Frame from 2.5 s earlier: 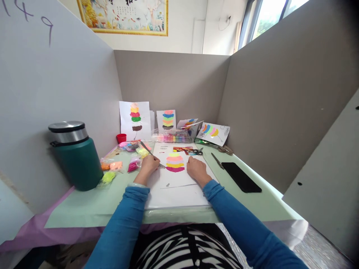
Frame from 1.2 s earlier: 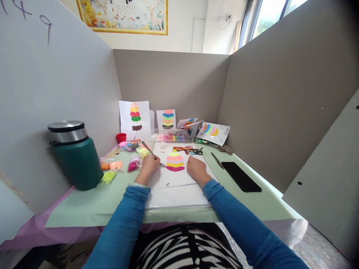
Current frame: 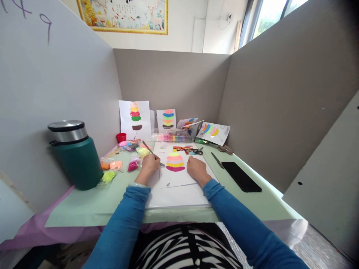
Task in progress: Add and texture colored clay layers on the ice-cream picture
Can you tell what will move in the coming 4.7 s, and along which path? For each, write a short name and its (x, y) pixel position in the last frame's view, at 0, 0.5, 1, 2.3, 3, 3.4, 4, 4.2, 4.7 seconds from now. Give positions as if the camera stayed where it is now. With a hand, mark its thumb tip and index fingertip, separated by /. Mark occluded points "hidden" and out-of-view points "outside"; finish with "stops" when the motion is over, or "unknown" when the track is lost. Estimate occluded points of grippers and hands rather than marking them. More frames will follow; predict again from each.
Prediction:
metal fork: (154, 155) (154, 155) (154, 155) (156, 155) (160, 157) (155, 155) (174, 152) (179, 157) (186, 154)
left hand: (157, 161)/(159, 163) (156, 163)/(159, 164) (157, 162)/(159, 164) (160, 162)/(163, 164) (167, 163)/(168, 167) (159, 163)/(161, 166) (176, 159)/(171, 168) (178, 164)/(170, 172) (177, 162)/(170, 172)
right hand: (190, 162)/(189, 162) (190, 162)/(189, 162) (190, 162)/(189, 161) (190, 162)/(190, 161) (189, 162)/(190, 161) (190, 162)/(190, 162) (179, 159)/(178, 160) (178, 160)/(178, 164) (182, 154)/(180, 157)

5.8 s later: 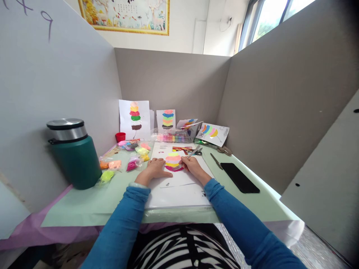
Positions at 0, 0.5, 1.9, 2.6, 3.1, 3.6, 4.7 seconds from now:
metal fork: (187, 158) (192, 156) (195, 155) (191, 157) (197, 155) (192, 157) hidden
right hand: (180, 157)/(180, 164) (185, 158)/(184, 163) (188, 157)/(187, 163) (183, 159)/(182, 164) (191, 155)/(190, 161) (186, 158)/(185, 163) unknown

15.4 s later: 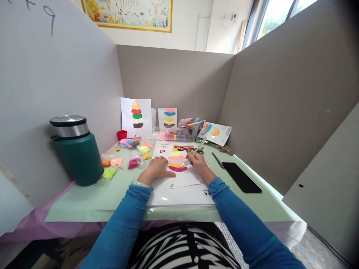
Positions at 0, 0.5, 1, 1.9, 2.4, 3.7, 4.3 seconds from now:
metal fork: (194, 153) (190, 155) (190, 155) (186, 156) (189, 153) (186, 155) (186, 156)

